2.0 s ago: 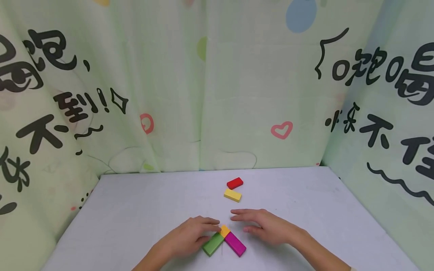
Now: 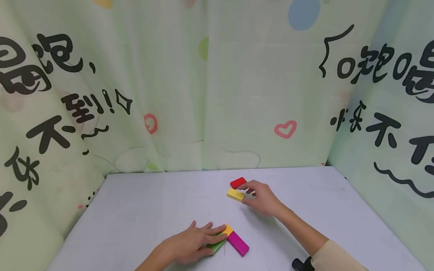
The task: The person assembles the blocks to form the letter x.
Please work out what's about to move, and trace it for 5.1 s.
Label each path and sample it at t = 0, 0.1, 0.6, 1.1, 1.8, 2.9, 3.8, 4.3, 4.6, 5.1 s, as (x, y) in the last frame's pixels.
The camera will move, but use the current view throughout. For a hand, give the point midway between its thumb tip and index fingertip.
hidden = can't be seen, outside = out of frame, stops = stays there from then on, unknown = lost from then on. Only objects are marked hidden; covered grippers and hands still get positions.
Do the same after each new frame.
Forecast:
yellow rectangular block: (236, 195) (236, 195) (235, 194) (236, 194) (235, 195) (238, 197) (241, 201) (242, 206) (242, 210) (241, 210)
right hand: (246, 194) (244, 194) (241, 194) (240, 194) (239, 193) (241, 194) (243, 199) (243, 204) (244, 207) (243, 208)

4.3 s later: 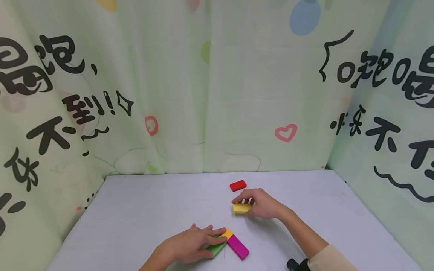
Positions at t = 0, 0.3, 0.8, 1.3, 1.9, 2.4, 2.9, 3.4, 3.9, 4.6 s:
yellow rectangular block: (242, 209) (242, 213) (241, 213) (238, 213) (238, 215) (238, 218) (237, 221) stops
right hand: (243, 206) (244, 210) (243, 211) (240, 212) (240, 213) (240, 215) (240, 219) stops

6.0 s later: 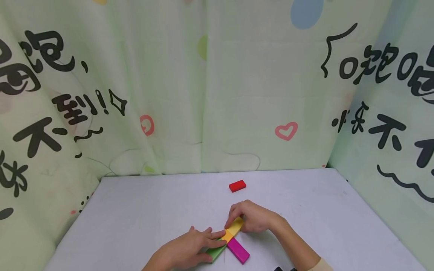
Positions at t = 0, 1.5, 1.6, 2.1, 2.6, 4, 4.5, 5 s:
right hand: (239, 225) (237, 228) (237, 228) (237, 229) (235, 228) (236, 233) (240, 240) (239, 245)

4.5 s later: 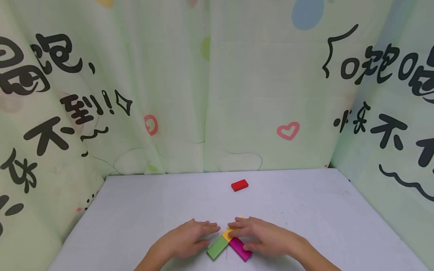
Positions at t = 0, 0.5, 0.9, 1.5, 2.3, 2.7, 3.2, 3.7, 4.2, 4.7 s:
left hand: (221, 235) (218, 233) (217, 232) (218, 228) (220, 211) (226, 201) (235, 188) (242, 184) (246, 185) (247, 185)

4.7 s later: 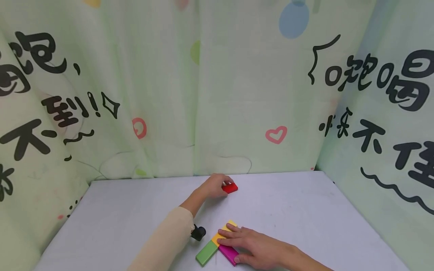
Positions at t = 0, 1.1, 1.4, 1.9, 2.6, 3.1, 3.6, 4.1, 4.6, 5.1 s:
red rectangular block: (230, 188) (230, 189) (227, 190) (223, 191) (213, 199) (207, 209) (205, 217) (206, 223) (206, 227) (206, 228)
left hand: (237, 188) (237, 189) (234, 188) (230, 191) (222, 198) (215, 206) (213, 214) (213, 220) (213, 224) (213, 224)

